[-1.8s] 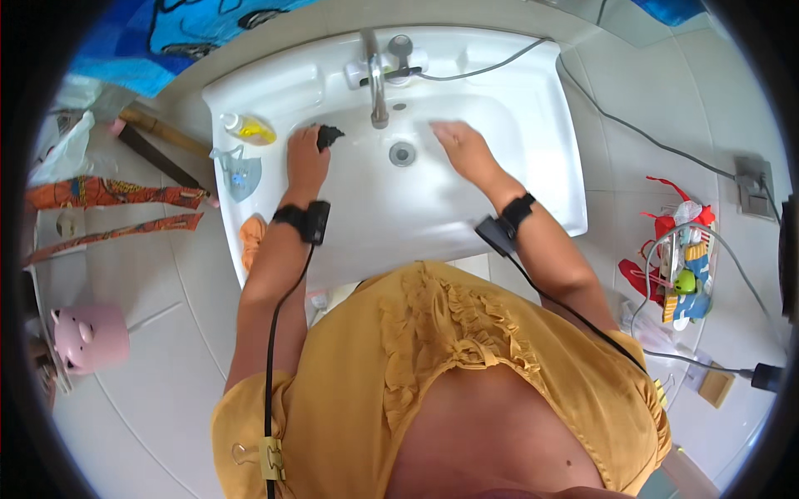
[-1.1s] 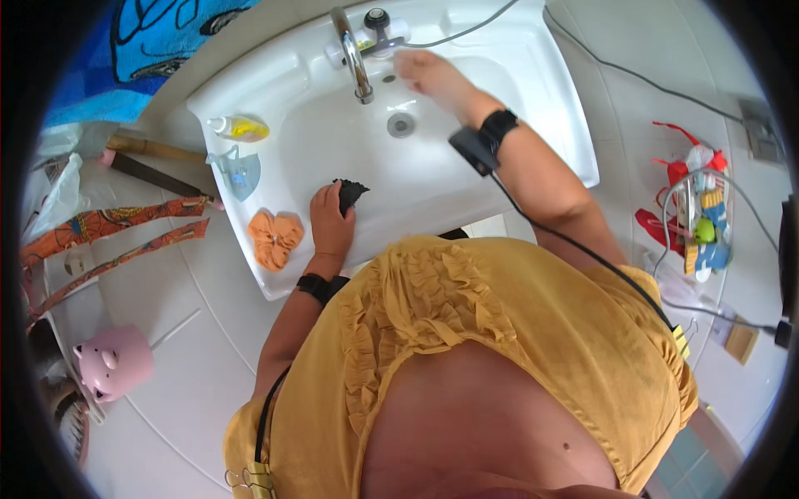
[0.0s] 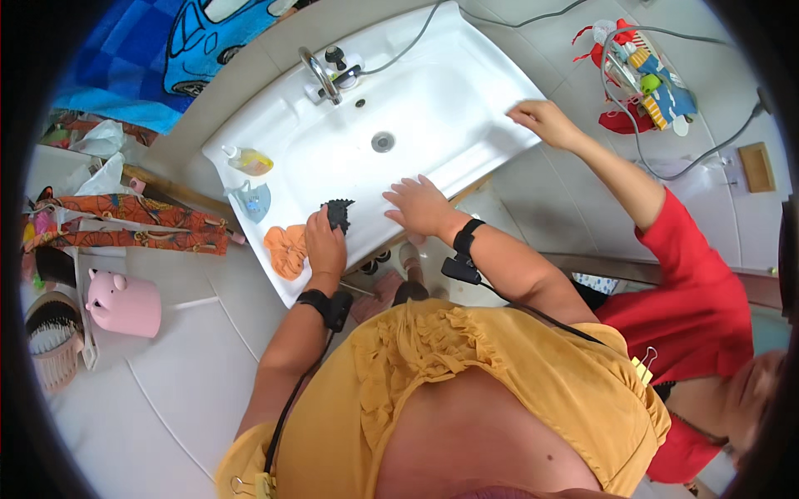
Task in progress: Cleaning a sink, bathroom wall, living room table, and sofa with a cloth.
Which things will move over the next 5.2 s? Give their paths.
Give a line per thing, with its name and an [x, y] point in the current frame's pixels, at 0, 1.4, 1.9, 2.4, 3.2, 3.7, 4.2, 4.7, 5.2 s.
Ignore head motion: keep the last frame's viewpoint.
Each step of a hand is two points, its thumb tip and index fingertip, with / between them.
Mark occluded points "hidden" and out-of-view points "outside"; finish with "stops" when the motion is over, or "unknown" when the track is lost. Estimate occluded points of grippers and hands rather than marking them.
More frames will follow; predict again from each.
right hand: [390, 209]/[388, 189] [395, 205]/[391, 190] [395, 205]/[390, 190] [395, 207]/[391, 193] [396, 209]/[391, 194] [397, 207]/[391, 196] [358, 111]/[340, 123] [370, 139]/[367, 140] [336, 180]/[331, 159]

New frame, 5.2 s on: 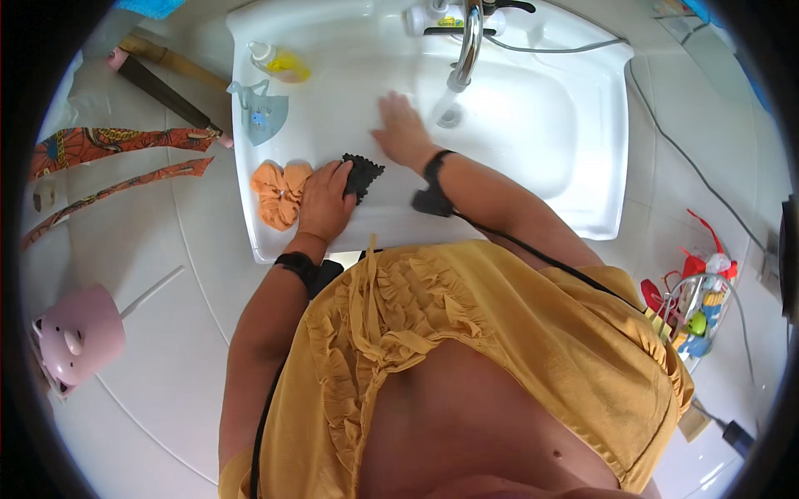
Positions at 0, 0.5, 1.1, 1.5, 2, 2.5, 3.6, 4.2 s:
right hand: [371, 122]/[379, 93] [492, 138]/[486, 112] [499, 141]/[492, 117] [453, 95]/[427, 82] [494, 126]/[486, 102] [487, 151]/[475, 134] [473, 146]/[468, 125] [441, 174]/[428, 154]

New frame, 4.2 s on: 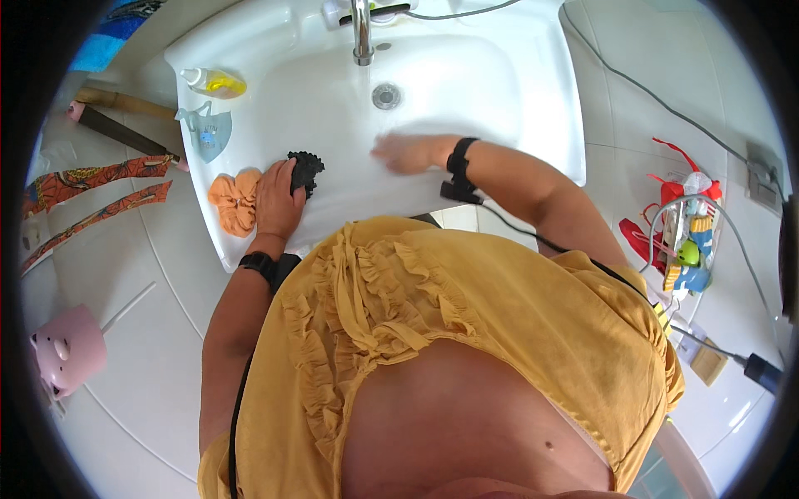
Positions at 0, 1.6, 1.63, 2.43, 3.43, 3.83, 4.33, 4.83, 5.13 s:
black cleaning cloth: [306, 171] [360, 116] [364, 118] [391, 111] [376, 105] [377, 113] [380, 116] [333, 116] [349, 104]
left hand: [297, 182]/[293, 154] [343, 100]/[360, 89] [345, 99]/[361, 89] [375, 110]/[368, 93] [334, 96]/[356, 95] [340, 82]/[371, 80] [355, 98]/[378, 93] [345, 99]/[363, 96] [330, 95]/[357, 91]
right hand: [395, 155]/[380, 138] [382, 109]/[367, 91] [381, 111]/[366, 93] [381, 76]/[374, 74] [377, 83]/[369, 79] [398, 84]/[380, 96] [364, 98]/[363, 96] [344, 107]/[343, 98] [335, 112]/[333, 97]

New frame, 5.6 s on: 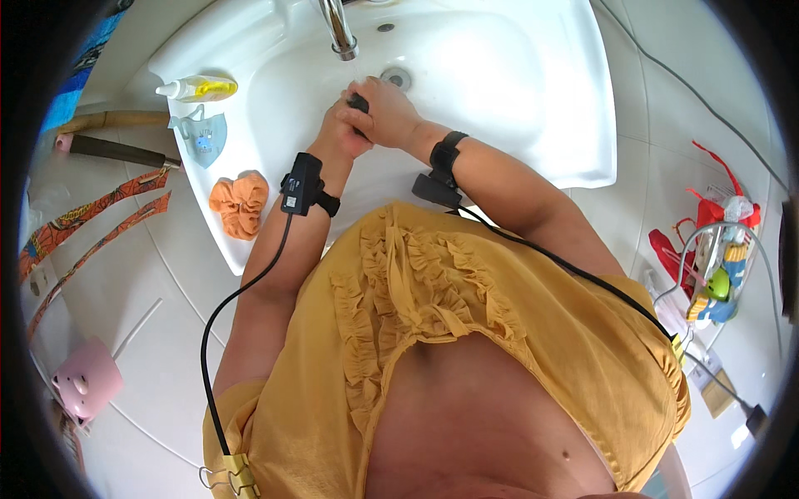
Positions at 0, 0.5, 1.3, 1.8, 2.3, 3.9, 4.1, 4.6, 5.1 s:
black cleaning cloth: [358, 105] [374, 117] [371, 120] [358, 121] [361, 111] [362, 108] [367, 102] [372, 113] [404, 103]
left hand: [348, 85]/[367, 85] [366, 93]/[380, 95] [348, 92]/[373, 87] [327, 86]/[361, 86] [337, 94]/[340, 97] [332, 82]/[359, 76] [360, 84]/[378, 84] [366, 85]/[380, 88] [339, 101]/[354, 106]
right hand: [340, 112]/[349, 90] [365, 72]/[368, 83] [367, 175]/[373, 150] [394, 69]/[392, 80] [359, 86]/[378, 68] [351, 121]/[354, 84] [352, 116]/[363, 90] [367, 78]/[363, 88] [417, 61]/[408, 67]

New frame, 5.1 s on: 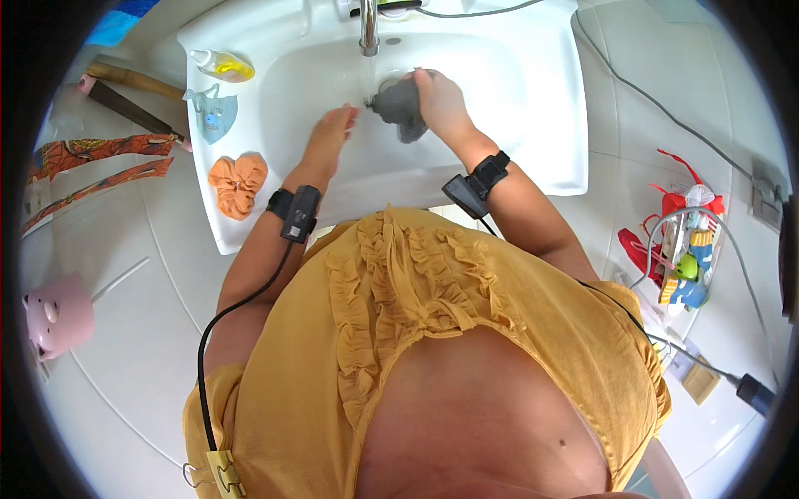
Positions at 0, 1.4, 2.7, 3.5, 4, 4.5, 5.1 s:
black cleaning cloth: [401, 107] [367, 103] [354, 115] [368, 109] [376, 73] [391, 102] [350, 97]
left hand: [341, 102]/[352, 109] [352, 94]/[373, 90] [337, 87]/[363, 84] [343, 84]/[364, 101] [308, 71]/[306, 73] [358, 95]/[368, 95] [346, 72]/[373, 75]
right hand: [417, 71]/[408, 77] [356, 99]/[368, 85] [354, 112]/[354, 88] [403, 62]/[389, 62] [424, 35]/[398, 46] [424, 72]/[406, 80] [365, 71]/[361, 75]

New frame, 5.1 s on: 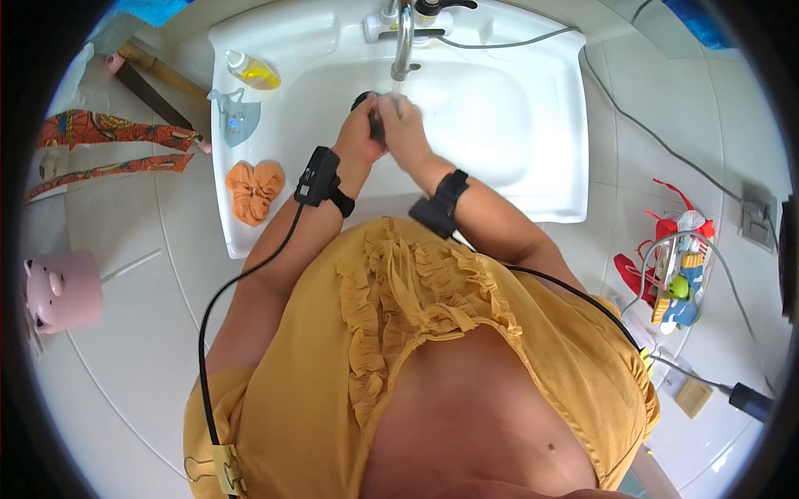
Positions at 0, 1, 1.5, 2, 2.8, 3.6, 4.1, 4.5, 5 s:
black cleaning cloth: [373, 116] [403, 119] [411, 145] [385, 156] [349, 173] [348, 173] [350, 156] [427, 147] [421, 159]
left hand: [371, 91]/[396, 97] [419, 132]/[407, 127] [423, 144]/[426, 161] [420, 161]/[411, 154] [350, 185]/[336, 180] [351, 182]/[337, 178] [367, 175]/[357, 172] [416, 140]/[446, 170] [438, 178]/[433, 176]
right hand: [391, 92]/[386, 96] [402, 92]/[396, 99] [399, 122]/[386, 117] [394, 112]/[393, 126] [429, 6]/outside outside/[441, 4] [431, 128]/[433, 111] [470, 106]/[406, 88] [418, 111]/[405, 91]

